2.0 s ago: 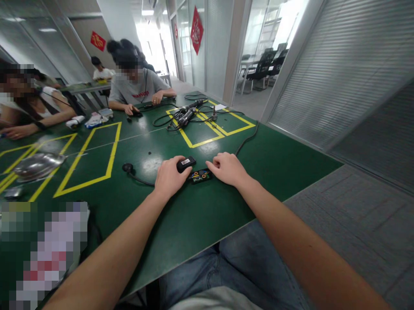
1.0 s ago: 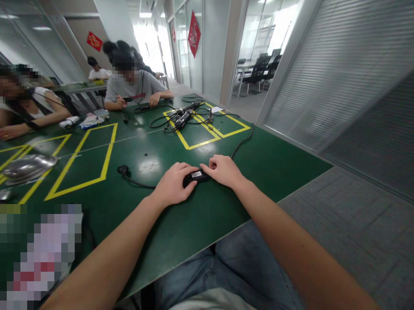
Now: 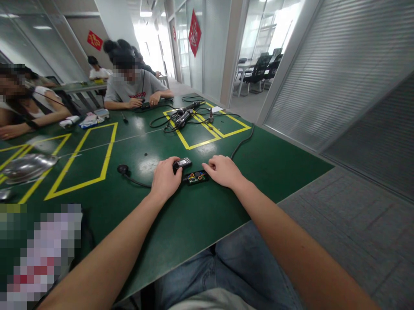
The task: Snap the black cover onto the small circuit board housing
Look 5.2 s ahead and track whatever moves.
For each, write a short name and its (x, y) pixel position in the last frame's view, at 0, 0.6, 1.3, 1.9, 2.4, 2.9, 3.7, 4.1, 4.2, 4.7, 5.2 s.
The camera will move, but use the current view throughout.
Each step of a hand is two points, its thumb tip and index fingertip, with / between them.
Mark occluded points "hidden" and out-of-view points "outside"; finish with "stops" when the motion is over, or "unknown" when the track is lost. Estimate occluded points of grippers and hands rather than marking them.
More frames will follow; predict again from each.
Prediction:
black plastic cover with white label: (183, 164) (183, 164) (183, 164) (192, 168) (196, 176) (196, 176) (182, 166) stops
left hand: (179, 168)/(180, 162) (186, 169)/(182, 182) (188, 170)/(182, 181) (188, 173)/(191, 164) (194, 181)/(197, 172) (194, 181)/(198, 173) (180, 166)/(180, 167) (188, 170)/(182, 181) (188, 170)/(182, 181) (188, 168)/(182, 181) (186, 169)/(183, 170)

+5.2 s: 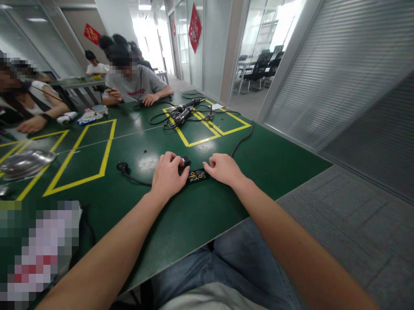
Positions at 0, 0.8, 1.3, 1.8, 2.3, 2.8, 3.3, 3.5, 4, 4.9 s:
black plastic cover with white label: (183, 163) (195, 174) (195, 173) (197, 174) (197, 174) (193, 168) (183, 161) (184, 162) (184, 162) (195, 170)
left hand: (186, 166)/(182, 167) (197, 178)/(198, 170) (198, 178)/(198, 170) (198, 181)/(198, 170) (199, 180)/(198, 170) (196, 173)/(196, 165) (182, 163)/(180, 167) (187, 167)/(181, 179) (188, 168)/(182, 180) (192, 175)/(196, 160)

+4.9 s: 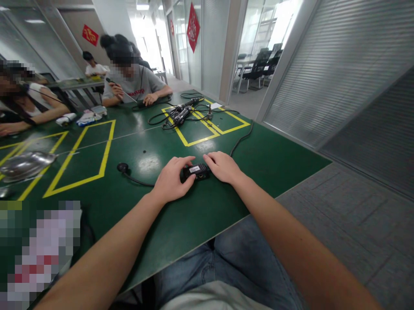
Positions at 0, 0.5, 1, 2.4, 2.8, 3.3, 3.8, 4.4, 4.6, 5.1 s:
black plastic cover with white label: (195, 170) (196, 174) (196, 173) (195, 172) (180, 162) (183, 160) (183, 160) (190, 161) (195, 173) (196, 174)
left hand: (192, 175)/(195, 159) (195, 178)/(198, 168) (196, 179)/(198, 169) (196, 177)/(197, 168) (180, 164)/(179, 158) (187, 166)/(183, 178) (187, 166)/(182, 177) (185, 169)/(186, 155) (191, 177)/(196, 164) (197, 177)/(200, 168)
right hand: (202, 156)/(207, 166) (199, 160)/(207, 168) (198, 163)/(208, 169) (201, 160)/(207, 169) (204, 159)/(207, 168) (201, 160)/(209, 171) (203, 161)/(211, 171) (205, 155)/(210, 168) (204, 156)/(210, 168) (202, 157)/(210, 168)

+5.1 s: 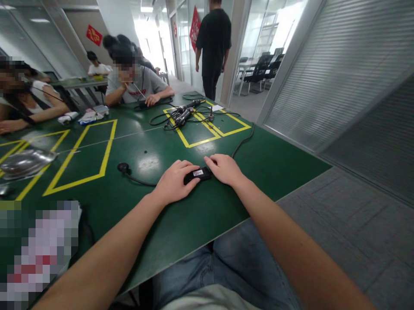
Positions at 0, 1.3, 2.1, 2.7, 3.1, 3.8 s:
black plastic cover with white label: (197, 175) (197, 175) (182, 161) (183, 161) (183, 162) (197, 175)
left hand: (198, 178)/(201, 169) (199, 178)/(199, 170) (184, 164)/(181, 169) (187, 165)/(181, 179) (185, 167)/(181, 163) (195, 179)/(199, 172)

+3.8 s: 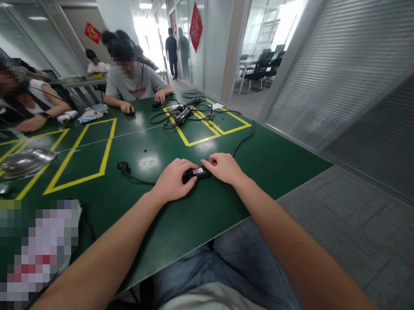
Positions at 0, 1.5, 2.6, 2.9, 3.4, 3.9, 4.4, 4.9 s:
black plastic cover with white label: (197, 173) (184, 161) (197, 165) (199, 172) (198, 172) (199, 172) (199, 172) (194, 164)
left hand: (195, 177)/(199, 170) (186, 164)/(183, 176) (193, 171)/(197, 164) (196, 178)/(202, 171) (195, 177)/(198, 171) (197, 178)/(200, 172) (197, 178)/(200, 171) (191, 168)/(192, 164)
right hand: (200, 160)/(210, 169) (203, 160)/(211, 171) (207, 153)/(208, 165) (202, 159)/(209, 168) (203, 157)/(209, 168) (201, 161)/(209, 168) (202, 160)/(209, 168) (206, 156)/(210, 168)

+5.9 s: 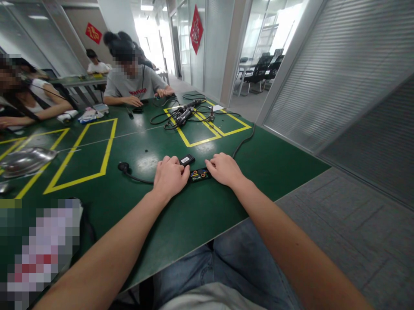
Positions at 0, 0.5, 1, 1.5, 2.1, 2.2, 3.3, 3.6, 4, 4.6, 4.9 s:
black plastic cover with white label: (186, 161) (186, 161) (203, 171) (198, 171) (200, 173) (199, 173) (199, 173) (193, 163) (186, 161) stops
left hand: (189, 165)/(184, 178) (187, 165)/(184, 156) (197, 175)/(205, 170) (196, 174)/(197, 170) (199, 180)/(204, 169) (199, 179)/(203, 167) (200, 178)/(201, 167) (192, 168)/(192, 159) (186, 164)/(186, 166) (190, 165)/(184, 176) (191, 166)/(184, 176)

